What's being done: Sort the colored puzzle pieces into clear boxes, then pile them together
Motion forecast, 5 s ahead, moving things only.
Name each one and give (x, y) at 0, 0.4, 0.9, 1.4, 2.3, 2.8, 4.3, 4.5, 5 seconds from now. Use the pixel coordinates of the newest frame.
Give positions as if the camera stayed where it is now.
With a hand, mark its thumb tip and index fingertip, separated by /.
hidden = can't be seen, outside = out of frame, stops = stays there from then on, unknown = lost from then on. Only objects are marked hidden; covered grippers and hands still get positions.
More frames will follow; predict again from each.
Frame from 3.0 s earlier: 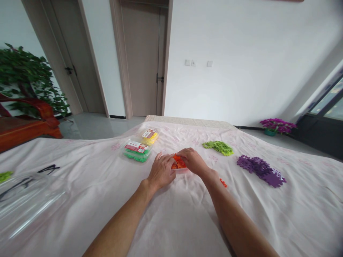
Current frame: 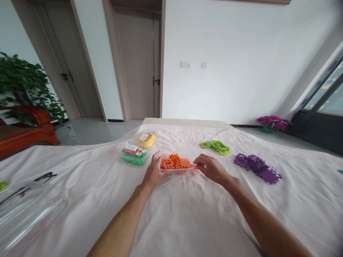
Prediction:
orange lattice puzzle piece: (196, 166) (195, 173) (190, 155) (165, 157) hidden hidden hidden hidden hidden
left hand: (173, 171)/(167, 156) (172, 171)/(167, 156) (173, 171)/(164, 153) (172, 171)/(164, 151) (172, 170)/(171, 160) (172, 169)/(169, 156) (169, 166)/(170, 158) stops
right hand: (200, 164)/(195, 165) (195, 178)/(195, 166) (194, 160)/(196, 152) (174, 156)/(173, 151) (198, 158)/(199, 152) (199, 158)/(202, 151) (197, 160)/(194, 150) (195, 161)/(190, 155) (195, 155)/(193, 153)

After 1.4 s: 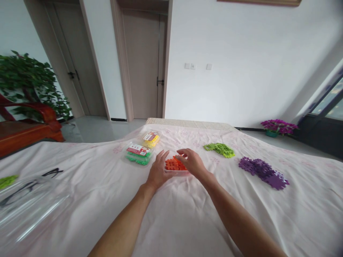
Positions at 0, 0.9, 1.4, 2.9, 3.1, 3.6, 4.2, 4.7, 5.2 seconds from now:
left hand: (177, 173)/(169, 152) (176, 172)/(176, 161) (176, 170)/(174, 157) (173, 167)/(174, 159) (173, 167)/(174, 158) (172, 165)/(169, 153) (167, 163)/(164, 157) (166, 164)/(162, 171) (169, 166)/(163, 171)
right hand: (178, 157)/(178, 152) (202, 160)/(203, 154) (203, 161)/(206, 153) (201, 162)/(198, 152) (200, 163)/(194, 157) (199, 157)/(197, 155) (199, 156)/(196, 153) (197, 158)/(193, 154) (194, 155)/(193, 158)

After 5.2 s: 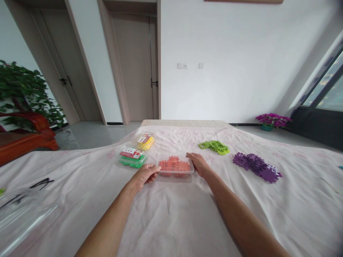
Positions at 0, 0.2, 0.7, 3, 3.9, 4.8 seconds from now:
clear box of orange pieces: (175, 166) (175, 167) (175, 166) (134, 144) stops
clear plastic box: (25, 220) (25, 220) (25, 220) (25, 220) (15, 234) (67, 205)
left hand: (161, 167)/(156, 173) (162, 167)/(156, 172) (164, 164)/(162, 166) unknown
right hand: (187, 154)/(187, 158) (186, 155)/(188, 158) (191, 153)/(186, 158) (191, 178)/(186, 177) stops

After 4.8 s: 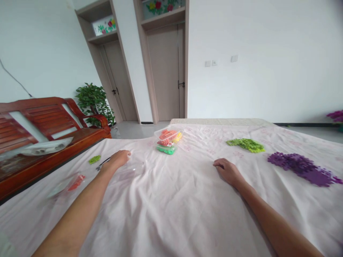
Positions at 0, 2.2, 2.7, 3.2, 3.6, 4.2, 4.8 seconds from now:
clear plastic box: (129, 171) (203, 164) stops
clear lid with label: hidden (309, 163) (269, 154) (240, 145) (237, 154) (232, 142) (232, 142)
pile of purple puzzle pieces: (303, 167) (296, 164) (267, 165) (233, 161) (226, 157) stops
left hand: (129, 159)/(131, 156) (190, 154)/(187, 150) (191, 154)/(188, 151) (191, 154)/(188, 151) (190, 154)/(185, 149) (192, 149)/(189, 145) (184, 150)/(185, 148)
right hand: (219, 167)/(214, 166) (321, 168)/(313, 168) (278, 168)/(275, 170) (238, 160)/(237, 161) (250, 160)/(244, 153) (238, 163)/(232, 160) (240, 153)/(234, 152)

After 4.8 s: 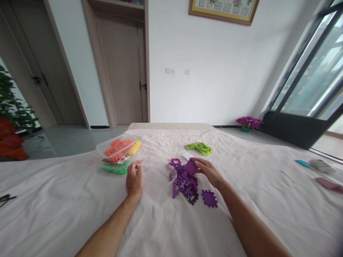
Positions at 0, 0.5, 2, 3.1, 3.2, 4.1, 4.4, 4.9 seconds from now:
clear plastic box: (159, 182) (161, 181) (166, 195) (163, 197) (163, 197) (163, 197) (163, 197) (151, 185)
solid purple puzzle piece: hidden hidden (164, 164) (153, 161) (149, 161) (140, 187) stops
hollow purple puzzle piece: (191, 168) (194, 162) (165, 165) (162, 179) (161, 175) (151, 165) (156, 173) (150, 181)
left hand: (139, 166)/(141, 162) (140, 168)/(140, 163) (165, 169)/(163, 157) (155, 167)/(153, 167) (151, 166)/(150, 167) (157, 170)/(159, 167) (149, 171)/(155, 167) (142, 168)/(147, 167)
right hand: (196, 162)/(191, 159) (201, 157)/(197, 153) (175, 169)/(175, 159) (169, 174)/(164, 173) (167, 171)/(162, 171) (165, 162)/(161, 157) (167, 167)/(162, 165) (173, 164)/(168, 164)

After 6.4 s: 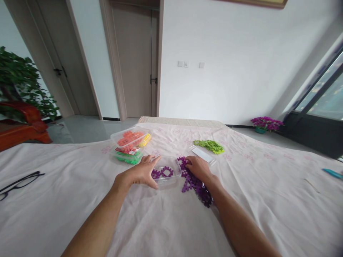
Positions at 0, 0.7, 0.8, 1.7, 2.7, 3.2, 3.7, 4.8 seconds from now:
purple lattice puzzle piece: (183, 163) (191, 161) (191, 162) (177, 163) (170, 167) (170, 167) hidden hidden
hollow purple puzzle piece: hidden hidden hidden hidden (184, 158) (185, 160) (169, 163) (167, 164)
left hand: (154, 188)/(162, 157) (155, 186)/(163, 156) (155, 186)/(163, 156) (161, 184)/(164, 151) (161, 182)/(163, 152) (161, 182)/(164, 151) (163, 182)/(163, 148) (159, 177)/(160, 149)
right hand: (189, 165)/(186, 163) (192, 160)/(191, 154) (190, 162)/(189, 155) (174, 163)/(174, 154) (188, 158)/(186, 156) (186, 160)/(187, 156) (171, 168)/(167, 153) (181, 169)/(182, 169)

